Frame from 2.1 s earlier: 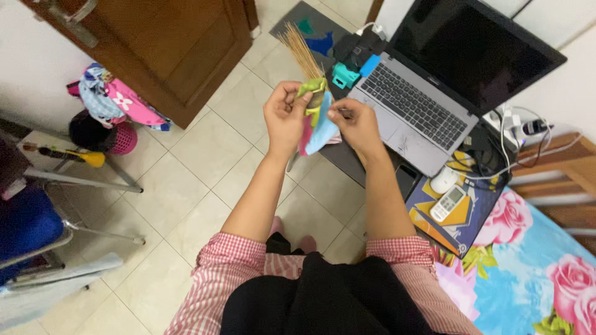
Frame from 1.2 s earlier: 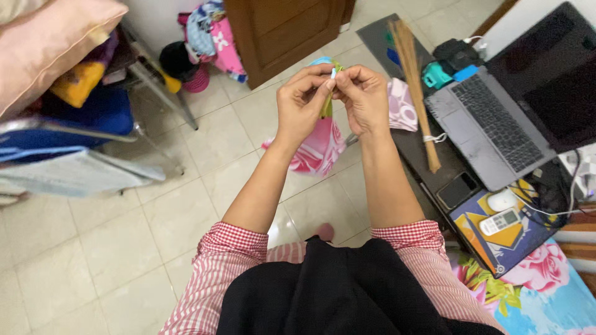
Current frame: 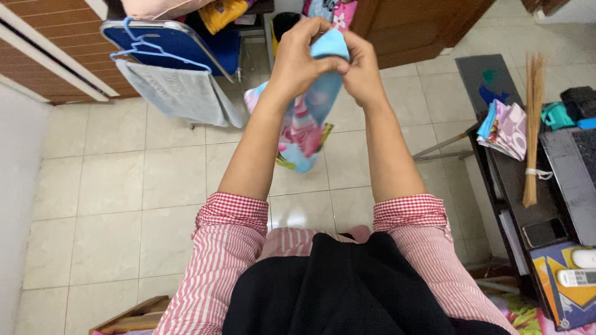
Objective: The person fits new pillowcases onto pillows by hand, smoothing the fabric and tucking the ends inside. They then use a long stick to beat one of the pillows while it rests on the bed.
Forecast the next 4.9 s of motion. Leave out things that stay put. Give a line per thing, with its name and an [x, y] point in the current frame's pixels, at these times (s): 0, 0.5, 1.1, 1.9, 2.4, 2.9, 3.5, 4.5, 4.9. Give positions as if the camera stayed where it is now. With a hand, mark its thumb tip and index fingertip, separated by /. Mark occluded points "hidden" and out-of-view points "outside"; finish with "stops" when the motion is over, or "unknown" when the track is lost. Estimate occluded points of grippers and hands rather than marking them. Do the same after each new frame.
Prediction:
blue and pink floral pillowcase: [305, 114] [312, 99] [324, 96] [259, 118] [140, 110] [71, 82] [122, 91] [148, 102] [148, 96]
peach pillow: [163, 6] [163, 6] [163, 6] [163, 6] [163, 6] [163, 6] outside outside outside
left hand: [341, 64]/[326, 35] [282, 53]/[285, 56] [265, 79]/[266, 72] [235, 93]/[233, 92] [110, 64]/[107, 65] [15, 23]/outside [96, 26]/outside [113, 40]/[98, 13] [133, 38]/[124, 31]
right hand: [325, 56]/[324, 50] [356, 19]/[358, 42] [399, 15]/[406, 16] [267, 46]/[264, 43] [195, 35]/[192, 35] [143, 12]/[155, 36] [173, 21]/[175, 25] outside outside

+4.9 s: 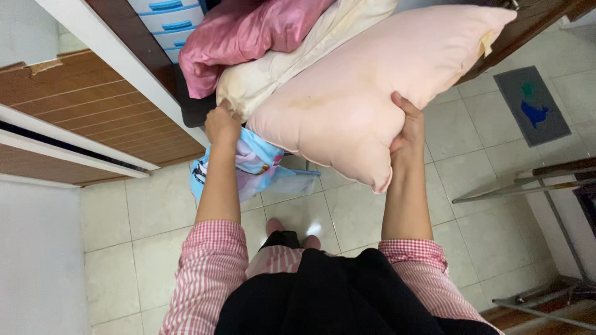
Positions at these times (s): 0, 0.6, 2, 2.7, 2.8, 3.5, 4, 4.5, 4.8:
blue and pink floral pillowcase: [248, 165] [289, 168] outside outside outside outside outside outside outside
peach pillow: [368, 93] [418, 127] outside outside outside outside stops
left hand: [239, 113]/[230, 106] [313, 156]/[321, 81] outside outside outside outside outside outside outside
right hand: [395, 95]/[388, 87] [454, 138]/[446, 124] outside outside outside outside outside outside outside

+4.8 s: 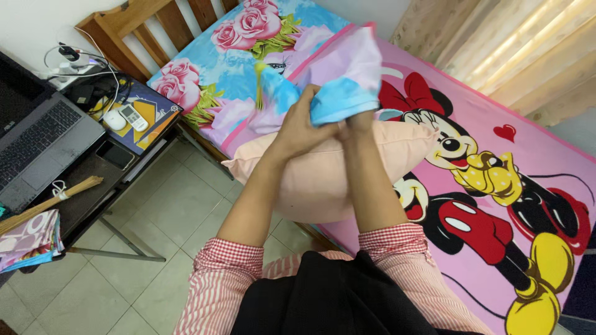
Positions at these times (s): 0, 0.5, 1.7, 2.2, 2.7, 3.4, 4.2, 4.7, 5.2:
blue and pink floral pillowcase: [331, 79] [337, 80] [387, 100] [375, 83] [381, 102] [369, 99] [375, 101] [392, 109] [370, 89]
peach pillow: [328, 163] [321, 168] [322, 183] [297, 159] [314, 157] [324, 156] [331, 155] [343, 161] [334, 159]
left hand: [327, 118]/[324, 99] [285, 72]/[279, 66] [389, 76]/[395, 61] [382, 125]/[392, 117] [318, 94]/[324, 80] [295, 98]/[299, 86] [293, 97]/[296, 78] [302, 102]/[306, 103] [333, 119]/[333, 107]
right hand: [345, 78]/[341, 72] [355, 114]/[366, 89] [393, 119]/[398, 110] [353, 129]/[363, 110] [356, 122]/[363, 108] [278, 134]/[295, 102] [320, 147]/[327, 140] [340, 142]/[347, 138] [347, 127]/[352, 122]

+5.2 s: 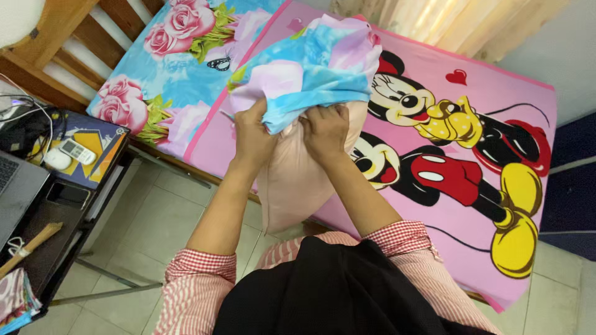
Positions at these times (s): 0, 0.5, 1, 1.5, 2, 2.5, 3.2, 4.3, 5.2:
blue and pink floral pillowcase: [312, 73] [317, 60] [291, 73] [277, 92] [221, 117] [212, 134] [204, 74] [212, 164] [197, 136]
peach pillow: [303, 149] [310, 147] [309, 149] [309, 148] [282, 155] [272, 162] [321, 129] [293, 184] [312, 127]
left hand: [282, 112]/[279, 101] [292, 97]/[275, 93] [324, 130]/[319, 106] [304, 156]/[304, 147] [277, 117]/[258, 92] [267, 112]/[264, 107] [230, 97]/[218, 78] [268, 158]/[249, 152] [251, 92]/[248, 88]
right hand: [300, 116]/[304, 111] [290, 137]/[289, 124] [319, 126]/[328, 105] [328, 112]/[331, 100] [289, 140]/[294, 145] [289, 133]/[296, 111] [255, 134]/[266, 110] [280, 159]/[287, 154] [246, 133]/[253, 136]

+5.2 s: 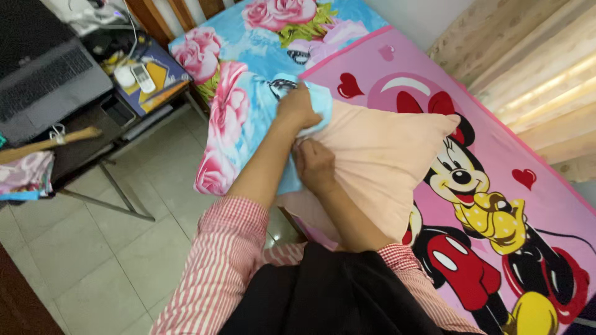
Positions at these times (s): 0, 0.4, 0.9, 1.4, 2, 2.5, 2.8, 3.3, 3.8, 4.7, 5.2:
blue and pink floral pillowcase: [247, 121] [255, 153] [261, 157] [253, 158] [266, 103] [275, 108] [280, 128] [263, 127] [293, 90] [294, 108] [301, 94]
peach pillow: [359, 163] [336, 183] [330, 189] [333, 187] [330, 165] [335, 165] [335, 160] [315, 178] [317, 161] [325, 167] [333, 158]
left hand: [314, 103]/[313, 98] [295, 123]/[297, 123] [309, 164]/[322, 155] [282, 174]/[293, 167] [287, 127]/[277, 115] [297, 126]/[297, 131] [312, 173]/[315, 171] [292, 168]/[269, 170] [281, 162]/[269, 153] [316, 146]/[317, 144] [312, 132]/[308, 133]
right hand: [297, 145]/[303, 151] [336, 151]/[340, 148] [333, 159]/[344, 149] [330, 148]/[339, 149] [311, 155]/[322, 151] [303, 155]/[301, 131] [297, 152]/[296, 135] [333, 151]/[330, 157] [342, 152]/[357, 141] [318, 142]/[326, 124] [341, 123]/[352, 120]

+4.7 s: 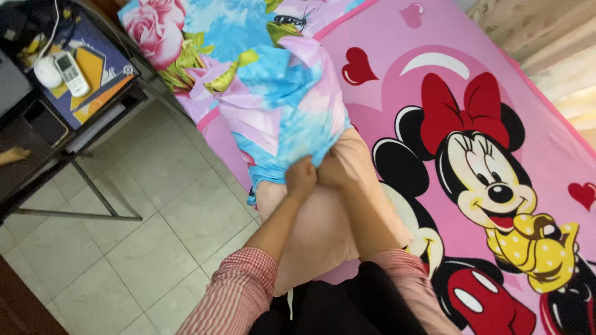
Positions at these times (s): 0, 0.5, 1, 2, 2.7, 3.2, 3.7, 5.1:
blue and pink floral pillowcase: [284, 110] [289, 102] [268, 81] [244, 122] [286, 89] [291, 110] [286, 105] [221, 113]
peach pillow: [321, 191] [330, 195] [332, 190] [301, 199] [318, 169] [319, 172] [317, 180] [283, 177]
left hand: [311, 163]/[313, 159] [303, 156]/[297, 158] [283, 121]/[285, 104] [257, 187]/[255, 183] [315, 154]/[289, 117] [333, 179]/[335, 173] [309, 166]/[314, 156] [255, 171]/[253, 159]
right hand: [314, 158]/[326, 133] [344, 149]/[359, 140] [297, 187]/[300, 143] [339, 170]/[340, 161] [298, 179]/[310, 147] [296, 175]/[302, 152] [347, 162]/[357, 155] [322, 144]/[319, 132]

